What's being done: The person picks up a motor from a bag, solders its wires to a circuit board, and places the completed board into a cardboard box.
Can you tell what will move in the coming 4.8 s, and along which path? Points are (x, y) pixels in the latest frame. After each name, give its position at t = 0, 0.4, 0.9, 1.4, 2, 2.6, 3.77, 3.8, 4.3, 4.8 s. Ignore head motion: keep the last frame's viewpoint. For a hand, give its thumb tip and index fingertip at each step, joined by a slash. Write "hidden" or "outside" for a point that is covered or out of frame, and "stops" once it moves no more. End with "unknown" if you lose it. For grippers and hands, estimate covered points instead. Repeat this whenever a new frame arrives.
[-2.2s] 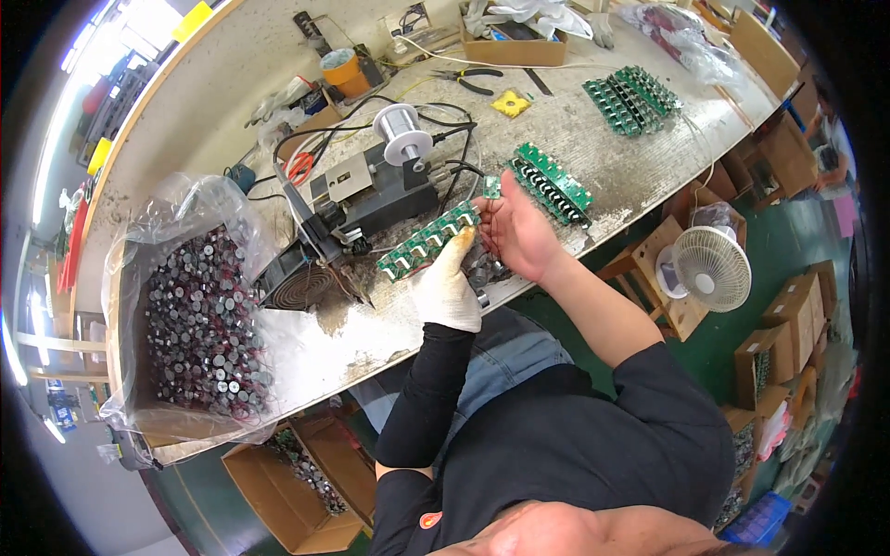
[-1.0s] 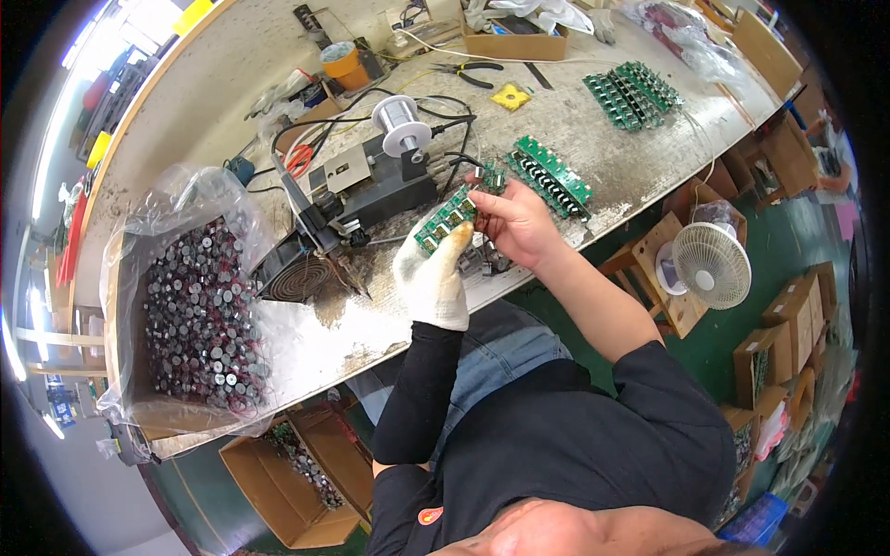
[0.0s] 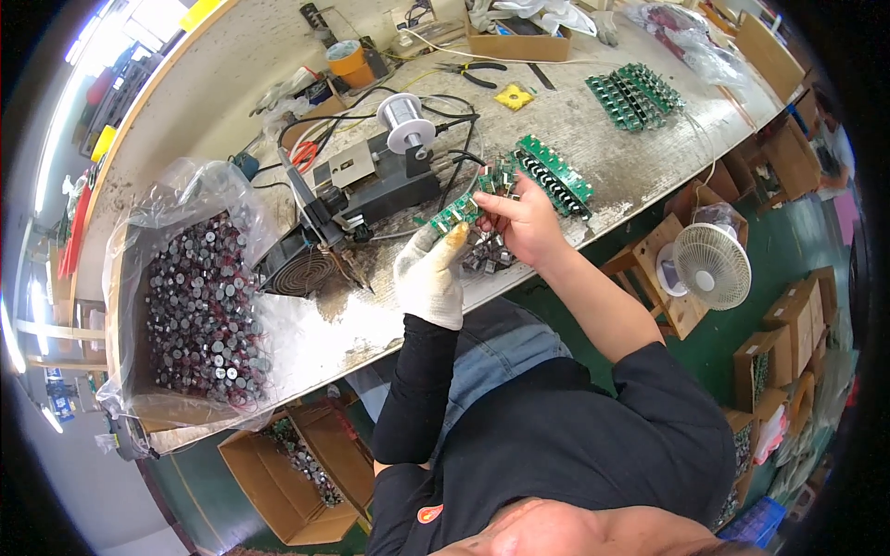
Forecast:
green circuit board strip with wired motors: (466, 206) (476, 200) (474, 199) (413, 244) (268, 478) hidden hidden hidden hidden hidden
green circuit board strip: (559, 167) (559, 167) (559, 167) (559, 167) (559, 167) (546, 158) (463, 294) (463, 294) (459, 288) (444, 293)
small round silver motor with wires: hidden hidden hidden hidden hidden hidden (284, 333) (284, 331) (305, 351) (299, 343)
left hand: (458, 232)/(453, 214) (468, 228)/(456, 211) (453, 230)/(456, 210) (449, 240)/(443, 231) (271, 462)/(275, 463) (274, 438)/(268, 441) (280, 338)/(277, 338) (279, 337)/(277, 337) (285, 346)/(283, 341) (285, 333)/(293, 323)
right hand: (483, 194)/(480, 176) (474, 198)/(479, 179) (478, 201)/(478, 193) (528, 189)/(537, 162) (571, 134)/(580, 122) (573, 142)/(578, 138) (490, 270)/(498, 255) (488, 270)/(498, 255) (470, 263)/(478, 248) (466, 270)/(468, 256)

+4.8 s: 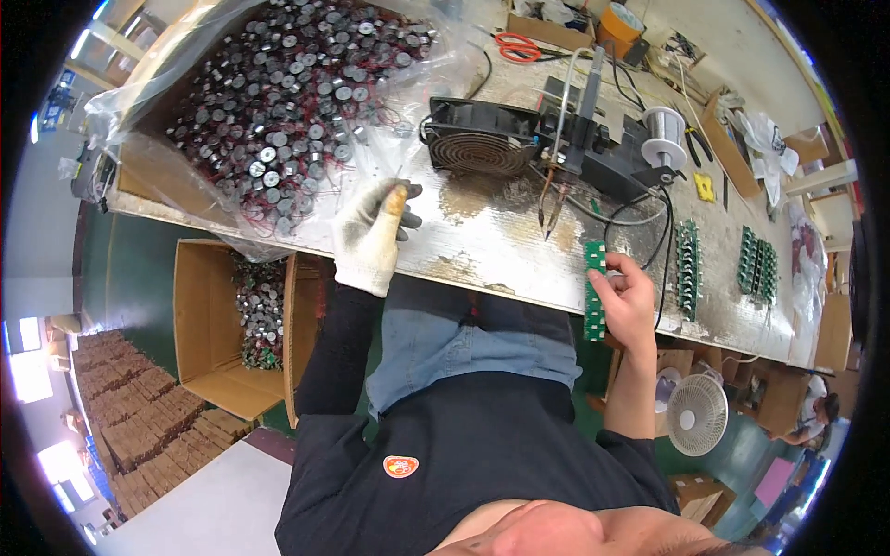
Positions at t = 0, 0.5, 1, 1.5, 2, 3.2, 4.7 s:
green circuit board strip: (595, 291) (562, 292) (550, 287) (547, 282) (549, 277) (544, 284) (561, 267)
small round silver motor with wires: (396, 208) (490, 247) (476, 228) hidden hidden (477, 224) (484, 220)
left hand: (396, 188)/(403, 183) (507, 246)/(508, 245) (520, 257)/(516, 254) (522, 255)/(525, 261) (522, 249)/(527, 255) (523, 246)/(521, 251) (376, 133)/(366, 127)
right hand: (592, 276)/(599, 266) (555, 285)/(559, 272) (546, 284)/(549, 267) (543, 280)/(546, 265) (545, 275)/(549, 260) (540, 280)/(547, 268) (560, 265)/(567, 232)

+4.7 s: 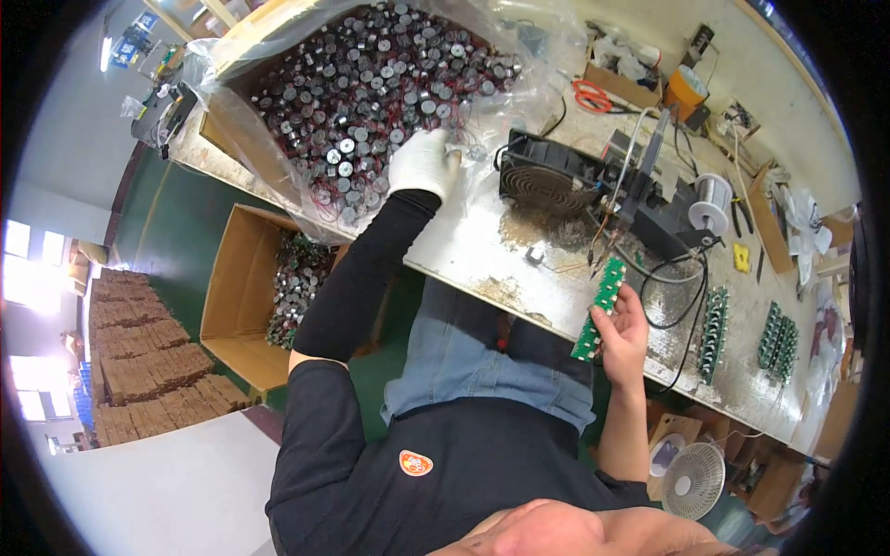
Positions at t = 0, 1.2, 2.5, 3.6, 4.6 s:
green circuit board strip: (599, 309) (592, 311) (580, 313) stops
small round silver motor with wires: hidden (500, 242) (521, 257) (515, 258) hidden
left hand: (452, 153)/(443, 145) (497, 248)/(500, 240) (560, 281)/(561, 286) (562, 287)/(562, 286) (544, 299)/(536, 271)
right hand: (596, 310)/(609, 281) (582, 323)/(601, 283) (571, 329)/(592, 291) (569, 333)/(588, 295) (575, 330)/(598, 292)

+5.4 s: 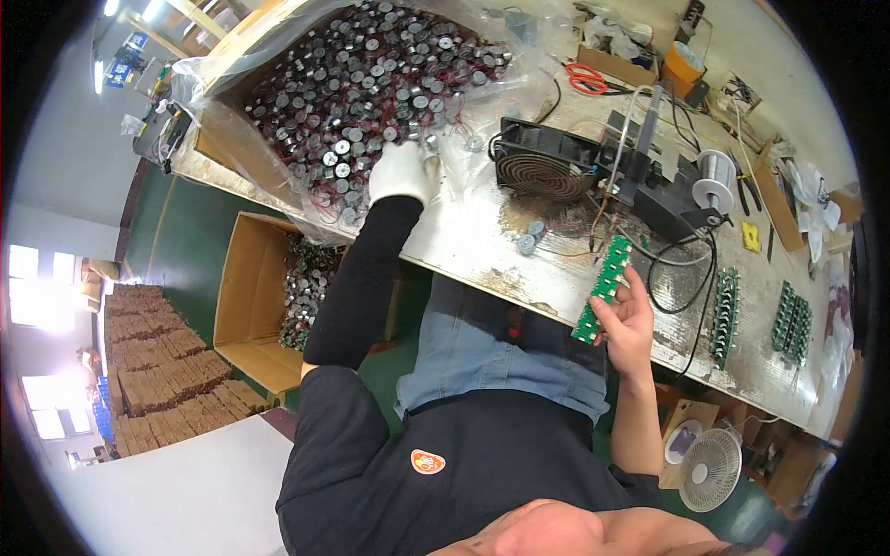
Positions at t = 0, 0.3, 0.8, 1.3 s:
small round silver motor with wires: hidden (419, 192) (429, 212) (434, 210)
left hand: (435, 161)/(412, 159) (438, 198)/(421, 189) (447, 209)/(440, 208) (431, 195)/(427, 189)

